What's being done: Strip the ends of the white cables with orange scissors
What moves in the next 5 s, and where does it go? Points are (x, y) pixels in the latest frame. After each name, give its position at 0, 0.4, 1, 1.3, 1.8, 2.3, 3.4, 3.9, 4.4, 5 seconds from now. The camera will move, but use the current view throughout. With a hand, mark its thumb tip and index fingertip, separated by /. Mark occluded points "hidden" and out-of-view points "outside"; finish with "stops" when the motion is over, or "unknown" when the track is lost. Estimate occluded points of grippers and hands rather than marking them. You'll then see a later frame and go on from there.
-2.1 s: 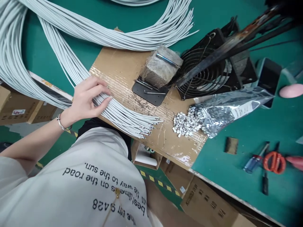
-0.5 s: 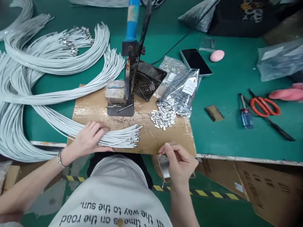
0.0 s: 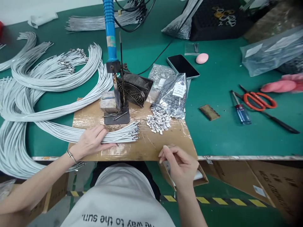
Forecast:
single white cable with metal connector: hidden hidden (119, 147) (118, 150) (117, 150) (115, 149) (113, 149) (112, 149) (115, 148) (118, 147)
left hand: (116, 143)/(107, 136) (115, 144)/(114, 136) (116, 150)/(118, 151) (122, 153)/(124, 150) (125, 147)/(125, 150) (124, 147)/(123, 150) (123, 145)/(121, 149) (124, 146)/(121, 149) (125, 145)/(126, 146) (115, 155)/(118, 149)
right hand: (163, 147)/(163, 159) (163, 148)/(163, 160) (143, 143)/(140, 152) (134, 142)/(135, 158) (133, 142)/(134, 158) (130, 142)/(132, 157) (129, 142)/(131, 157) (129, 143)/(130, 156) (163, 133)/(157, 143) (169, 136)/(165, 146)

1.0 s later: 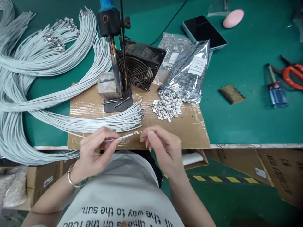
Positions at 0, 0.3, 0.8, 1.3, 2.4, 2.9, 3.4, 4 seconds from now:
single white cable with metal connector: (121, 137) (120, 141) (118, 141) (116, 140) (113, 140) (113, 140) (117, 138) (119, 136)
left hand: (117, 140)/(119, 142) (124, 143)/(126, 140) (127, 138)/(127, 140) (126, 137)/(125, 140) (125, 135)/(123, 139) (126, 136)/(123, 139) (128, 134)/(128, 136) (117, 145)/(120, 139)
right hand: (149, 132)/(144, 143) (137, 132)/(139, 149) (136, 132)/(138, 149) (133, 132)/(136, 148) (132, 131)/(134, 147) (131, 133)/(134, 146) (172, 120)/(164, 132) (179, 124)/(173, 134)

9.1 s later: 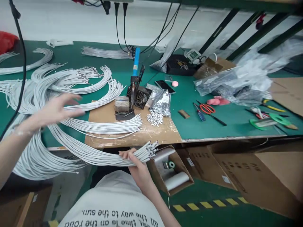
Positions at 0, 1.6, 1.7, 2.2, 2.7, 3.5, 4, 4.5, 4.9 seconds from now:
orange-handled scissors: (205, 108) (221, 156) (196, 161) (183, 153) (180, 151) (178, 151) (176, 154) (173, 156) (173, 158)
bundle of white cables with colored wire tips: (107, 160) (128, 156) (132, 155) (137, 158) (136, 158) (134, 159) (129, 160) stops
left hand: (85, 117)/(81, 104) (162, 161)/(157, 162) (160, 160)/(157, 161) (160, 163)/(154, 165) (158, 161)/(151, 163) (161, 163)/(153, 166) (159, 162)/(156, 165) (158, 160)/(158, 160) (157, 160)/(158, 159)
right hand: (129, 153)/(128, 159) (202, 144)/(211, 157) (182, 157)/(187, 170) (160, 155)/(158, 157) (157, 159)/(157, 159) (158, 159)/(160, 161) (164, 155)/(165, 162) (154, 169)/(166, 176) (156, 168)/(167, 176)

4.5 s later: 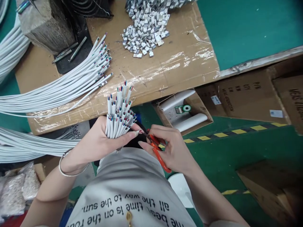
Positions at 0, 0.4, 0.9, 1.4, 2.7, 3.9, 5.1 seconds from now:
orange-handled scissors: (154, 145) (155, 143) (156, 145) (166, 138) (170, 130) (176, 133) (162, 144)
bundle of white cables with colored wire tips: (81, 146) (81, 148) (82, 148) (82, 148) (79, 152) (80, 153) (82, 153)
left hand: (138, 134)/(140, 132) (137, 133)/(140, 131) (137, 134)/(139, 132) (139, 132)/(137, 131) (135, 136)/(122, 139) (136, 140)/(129, 142) (137, 140)/(131, 144)
right hand: (138, 142)/(159, 149) (141, 140)/(161, 148) (145, 138)/(165, 150) (148, 129)/(161, 146) (152, 126)/(149, 129) (154, 122)/(160, 133) (150, 138)/(170, 149)

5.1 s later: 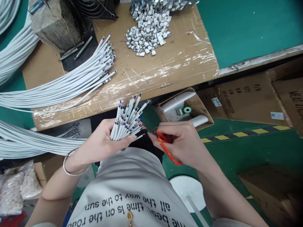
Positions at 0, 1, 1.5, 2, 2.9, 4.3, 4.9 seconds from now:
orange-handled scissors: (163, 141) (157, 128) (160, 131) (152, 132) (141, 130) (186, 117) (170, 123)
bundle of white cables with colored wire tips: (85, 146) (83, 146) (78, 144) (77, 145) stops
left hand: (138, 135)/(132, 140) (139, 137)/(131, 133) (132, 128)/(122, 130) (127, 132)/(123, 132) (125, 136)/(123, 139) (129, 129)/(127, 130) (133, 127)/(131, 129)
right hand: (152, 135)/(171, 145) (133, 127)/(137, 130) (142, 129)/(146, 132) (134, 128)/(134, 133) (120, 134)/(128, 133) (159, 109)/(163, 123) (152, 117)/(158, 130)

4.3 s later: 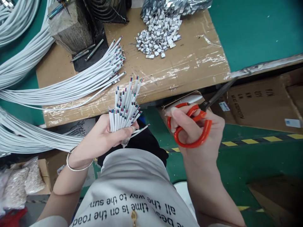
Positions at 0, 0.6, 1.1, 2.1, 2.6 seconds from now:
orange-handled scissors: (196, 119) (179, 125) (164, 143) (156, 141) (155, 142)
right hand: (167, 110)/(171, 124) (159, 118)/(166, 131) (145, 137)/(166, 149) (150, 134)/(168, 150) (150, 132)/(162, 149)

